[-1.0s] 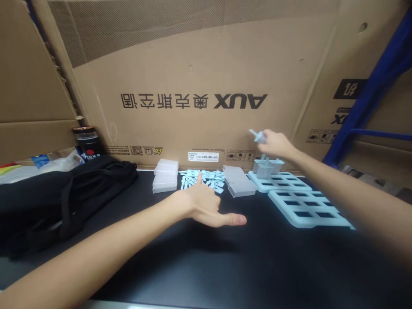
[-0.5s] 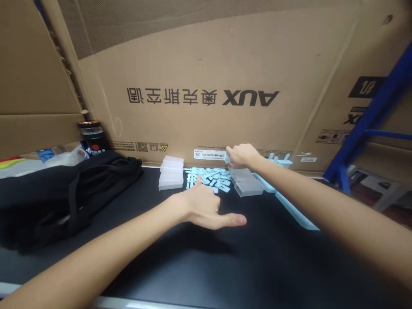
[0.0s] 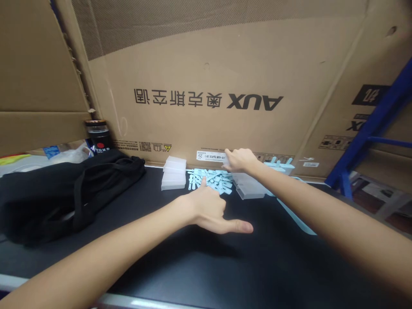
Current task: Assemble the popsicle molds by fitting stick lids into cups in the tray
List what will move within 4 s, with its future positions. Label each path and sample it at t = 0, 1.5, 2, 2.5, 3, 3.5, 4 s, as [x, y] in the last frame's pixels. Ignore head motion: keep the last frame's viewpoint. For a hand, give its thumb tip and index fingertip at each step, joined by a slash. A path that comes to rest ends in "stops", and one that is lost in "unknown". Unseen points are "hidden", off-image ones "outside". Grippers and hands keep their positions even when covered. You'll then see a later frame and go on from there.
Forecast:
translucent popsicle mold with blue stick lid: [275, 174] [275, 174] [275, 173] [275, 172] [268, 157] [232, 161] [239, 160]
left hand: [255, 231]/[210, 225] [253, 228]/[217, 219] [255, 231]/[214, 222] [235, 218]/[223, 217] [234, 217]/[222, 217] stops
right hand: [222, 165]/[228, 156] [282, 168]/[285, 172] [264, 177]/[273, 181] [265, 175]/[277, 181] [260, 163]/[266, 159] [223, 165]/[233, 159] [233, 157]/[243, 155]

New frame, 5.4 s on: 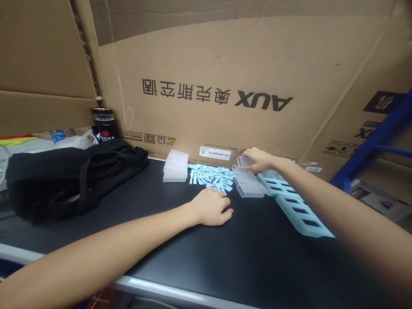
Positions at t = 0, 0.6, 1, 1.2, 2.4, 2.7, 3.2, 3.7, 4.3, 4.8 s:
translucent popsicle mold with blue stick lid: [290, 171] [290, 171] [290, 171] [290, 171] [290, 171] [290, 171] [288, 172] [286, 172] [305, 151] [237, 155]
left hand: [232, 211]/[222, 210] [231, 211]/[221, 211] [231, 211]/[221, 210] [232, 208]/[224, 206] [238, 193]/[237, 189] [239, 193]/[238, 190] [239, 193]/[240, 189] [234, 189]/[230, 185] [223, 194]/[221, 192] [221, 197]/[218, 192]
right hand: [245, 169]/[242, 159] [242, 172]/[238, 163] [242, 169]/[240, 162] [253, 175]/[250, 165] [253, 196]/[253, 185] [257, 193]/[253, 184] [275, 174]/[276, 164] [275, 174]/[287, 174] [298, 150]/[298, 157] [233, 160]/[235, 155]

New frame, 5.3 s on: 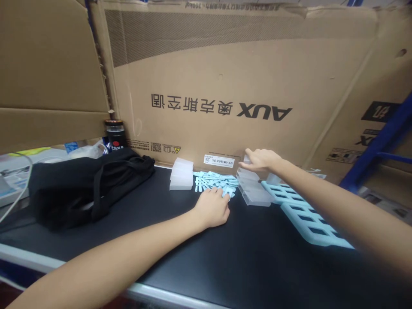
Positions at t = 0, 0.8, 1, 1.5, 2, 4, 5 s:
translucent popsicle mold with blue stick lid: [248, 160] [246, 174] [244, 174] hidden hidden hidden hidden
translucent popsicle mold with blue stick lid: [278, 177] [278, 177] [278, 177] [278, 177] hidden [280, 163] [232, 160]
left hand: [228, 206]/[224, 201] [229, 206]/[224, 201] [228, 205]/[224, 201] [228, 206]/[224, 201] [228, 206]/[223, 202] [232, 207]/[228, 200] [230, 204]/[226, 186]
right hand: [238, 164]/[249, 158] [245, 178]/[247, 171] [244, 180]/[244, 170] [246, 170]/[251, 166] [250, 171]/[269, 174] [273, 169]/[278, 169] [225, 162]/[235, 150]

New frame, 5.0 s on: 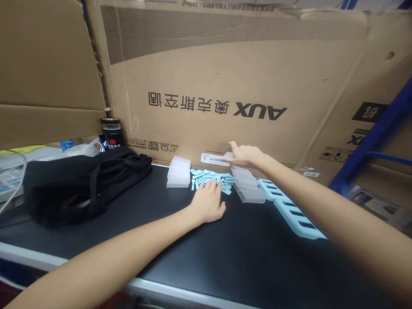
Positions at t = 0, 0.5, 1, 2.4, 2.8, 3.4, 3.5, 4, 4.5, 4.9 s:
stack of translucent cups: [248, 186] [248, 185] [247, 185] [236, 182] [231, 181] hidden hidden hidden hidden hidden
left hand: [226, 201]/[222, 183] [226, 200]/[219, 191] [190, 190]/[192, 166] [236, 236]/[244, 228] [232, 217]/[239, 205] [191, 173]/[190, 160] [193, 173]/[192, 160] [213, 210]/[217, 192] [214, 201]/[221, 194] [212, 200]/[221, 194]
right hand: [223, 160]/[232, 148] [252, 194]/[250, 186] [250, 204]/[248, 173] [235, 183]/[241, 170] [227, 186]/[233, 176] [223, 173]/[231, 167] [223, 171]/[230, 167] [226, 202]/[229, 188] [227, 184]/[232, 174] [227, 179]/[229, 169]

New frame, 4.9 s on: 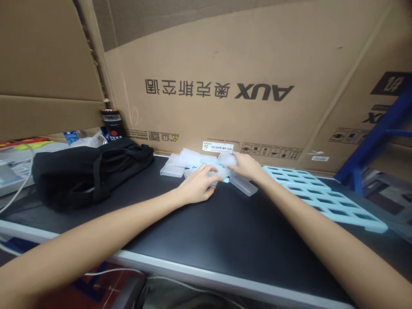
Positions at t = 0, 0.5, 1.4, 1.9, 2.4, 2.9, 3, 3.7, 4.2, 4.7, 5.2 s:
translucent plastic cup: [227, 160] [251, 143] [258, 180] [242, 200] [242, 199] [237, 200] [238, 197] [216, 158] [213, 173] [234, 197] [237, 197]
light blue slotted lid: [225, 178] [224, 178] [238, 211] [236, 212] [236, 212] [235, 214] [236, 212] [218, 177] [216, 164] [237, 186] [239, 184]
light blue popsicle stick: hidden hidden hidden hidden hidden hidden hidden hidden hidden [221, 167] [238, 152]
left hand: [213, 186]/[223, 180] [220, 189]/[223, 184] [234, 219]/[232, 214] [234, 219]/[230, 197] [234, 219]/[230, 197] [234, 219]/[228, 200] [234, 219]/[228, 200] [216, 172]/[213, 163] [219, 171]/[210, 158] [230, 207]/[232, 185] [233, 207]/[237, 182]
right hand: [228, 166]/[231, 156] [247, 147]/[255, 143] [249, 187]/[248, 182] [242, 200]/[233, 195] [241, 197]/[239, 195] [236, 203]/[239, 197] [237, 204]/[240, 197] [228, 176]/[227, 175] [226, 171]/[224, 169] [223, 168]/[222, 168] [237, 147]/[236, 149]

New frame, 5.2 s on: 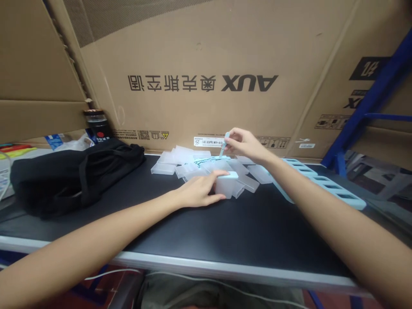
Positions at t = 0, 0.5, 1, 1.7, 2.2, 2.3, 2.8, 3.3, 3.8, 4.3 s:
translucent plastic cup: [225, 187] [225, 187] [225, 184] [270, 148] [266, 157] [265, 155] [268, 153] stops
light blue slotted lid: [227, 175] [226, 175] [227, 173] [275, 138] [268, 147] [267, 147] [269, 147] stops
light blue popsicle stick: [225, 143] [226, 162] [235, 161] [280, 131] [271, 143] stops
translucent plastic cup: hidden hidden hidden [237, 187] [234, 192] [233, 192] [236, 199] [237, 195] [229, 195] [227, 191]
left hand: [224, 198]/[227, 174] [226, 197]/[224, 166] [226, 194]/[223, 179] [226, 195]/[231, 188] [224, 196]/[231, 190] [224, 196]/[230, 190] [228, 205]/[233, 196] [231, 209]/[236, 194] [231, 212]/[224, 190] [221, 201]/[229, 181]
right hand: [225, 139]/[225, 141] [231, 158]/[234, 158] [233, 166]/[233, 164] [264, 141]/[274, 136] [261, 151]/[270, 147] [260, 152]/[271, 147] [262, 150]/[276, 135] [228, 160]/[223, 158] [216, 159]/[217, 157] [216, 156]/[219, 153]

